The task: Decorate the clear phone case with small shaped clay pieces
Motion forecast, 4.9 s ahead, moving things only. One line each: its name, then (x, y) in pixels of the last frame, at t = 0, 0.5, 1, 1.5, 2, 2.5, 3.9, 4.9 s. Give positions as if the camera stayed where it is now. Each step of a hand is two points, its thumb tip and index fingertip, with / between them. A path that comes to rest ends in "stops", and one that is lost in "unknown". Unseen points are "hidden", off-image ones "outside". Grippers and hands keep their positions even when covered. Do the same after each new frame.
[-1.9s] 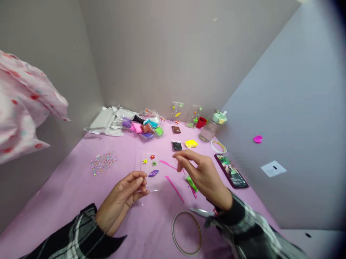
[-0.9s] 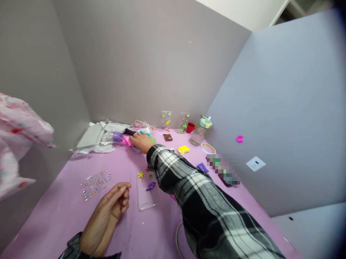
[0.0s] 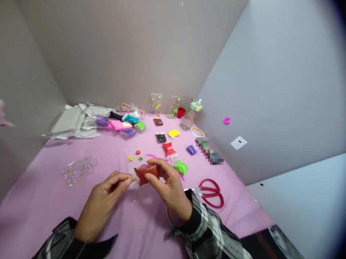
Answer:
reddish-brown clay packet: (146, 173) (145, 181) (138, 181) (134, 181) (131, 187) (134, 185) stops
left hand: (134, 180)/(136, 182) (134, 181)/(133, 188) (134, 183)/(135, 191) (134, 189)/(135, 198) (124, 178)/(121, 188) (126, 181)/(131, 174) (126, 182)/(132, 177) (109, 173)/(117, 181)
right hand: (146, 175)/(147, 162) (145, 179)/(145, 166) (138, 186)/(146, 187) (139, 187)/(141, 196) (137, 191)/(140, 160) (137, 185)/(133, 173) (139, 183)/(135, 173) (139, 184)/(142, 176)

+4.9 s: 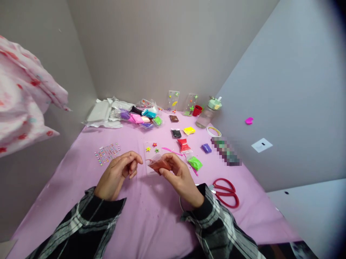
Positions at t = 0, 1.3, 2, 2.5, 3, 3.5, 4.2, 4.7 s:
left hand: (136, 155)/(142, 163) (144, 158)/(145, 159) (145, 160)/(151, 159) (145, 161)/(151, 158) (146, 163)/(154, 161) (144, 160)/(151, 159) (140, 154)/(142, 165) (151, 164)/(152, 167)
right hand: (159, 169)/(162, 163) (160, 167)/(161, 155) (162, 169)/(161, 156) (162, 168)/(159, 157) (161, 169)/(158, 158) (161, 167)/(160, 158) (159, 168)/(157, 161) (157, 168)/(156, 163)

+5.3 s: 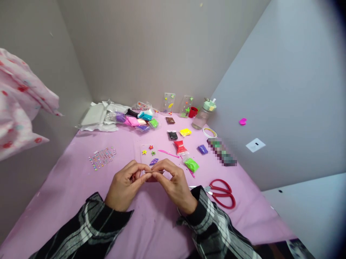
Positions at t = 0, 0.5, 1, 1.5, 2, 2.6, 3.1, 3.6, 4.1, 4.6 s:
reddish-brown clay packet: (151, 176) (149, 176) (139, 121) (144, 121) stops
small reddish-brown clay piece: hidden hidden hidden hidden hidden (146, 171) (145, 163) stops
left hand: (149, 172)/(151, 174) (148, 171)/(147, 175) (138, 160)/(139, 153) (144, 162)/(150, 160) (138, 155)/(142, 175) (148, 169)/(143, 175) (146, 165)/(145, 160) (142, 161)/(145, 171) (140, 159)/(140, 174) (147, 165)/(148, 162)
right hand: (153, 173)/(152, 177) (154, 169)/(153, 174) (153, 119)/(146, 111) (156, 165)/(149, 163) (158, 165)/(153, 164) (158, 166)/(152, 165) (157, 166)/(152, 165) stops

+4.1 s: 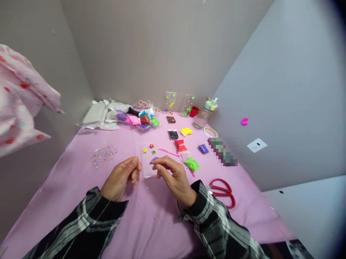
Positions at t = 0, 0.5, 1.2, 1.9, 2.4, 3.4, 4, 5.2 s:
small reddish-brown clay piece: (146, 162) (147, 163) (143, 161) (148, 165) (150, 169) (153, 172) (153, 172) hidden
left hand: (141, 157)/(140, 172) (147, 164)/(148, 160) (145, 161)/(144, 157) (148, 165)/(148, 166) (149, 165)/(149, 179) (152, 172)/(156, 175) (151, 172)/(155, 175) (153, 175)/(155, 175)
right hand: (156, 166)/(151, 165) (156, 166)/(151, 166) (168, 156)/(164, 154) (152, 172)/(151, 160) (152, 173)/(148, 168) (147, 180)/(145, 171) (150, 175)/(146, 170) (146, 182)/(142, 170)

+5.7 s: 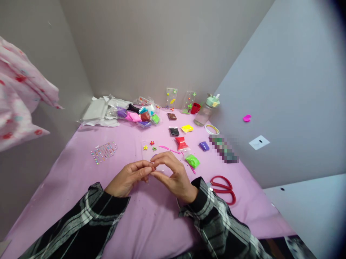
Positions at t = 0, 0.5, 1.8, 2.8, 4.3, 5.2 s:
right hand: (150, 173)/(151, 168) (151, 173)/(146, 166) (152, 171)/(146, 166) (149, 178)/(148, 167) (153, 178)/(152, 171) (158, 172)/(150, 167)

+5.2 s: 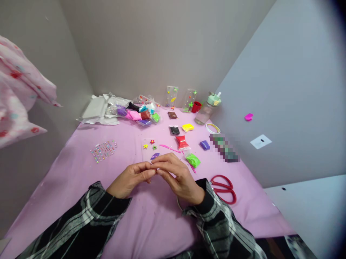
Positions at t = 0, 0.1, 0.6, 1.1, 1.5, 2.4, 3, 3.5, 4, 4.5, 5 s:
left hand: (156, 172)/(157, 175) (155, 170)/(156, 176) (155, 169)/(155, 175) (155, 166)/(155, 175) (156, 170)/(157, 172) (156, 171)/(156, 173) (155, 169)/(153, 172) (157, 171)/(152, 170) (157, 171)/(152, 169) (156, 169)/(153, 164) (155, 168)/(153, 164)
right hand: (158, 171)/(150, 166) (155, 176)/(150, 167) (157, 173)/(151, 168) (156, 174)/(151, 169) (156, 174)/(153, 168) (156, 174)/(153, 168) (156, 174)/(154, 168) (157, 174)/(156, 174) (155, 174)/(153, 170) stops

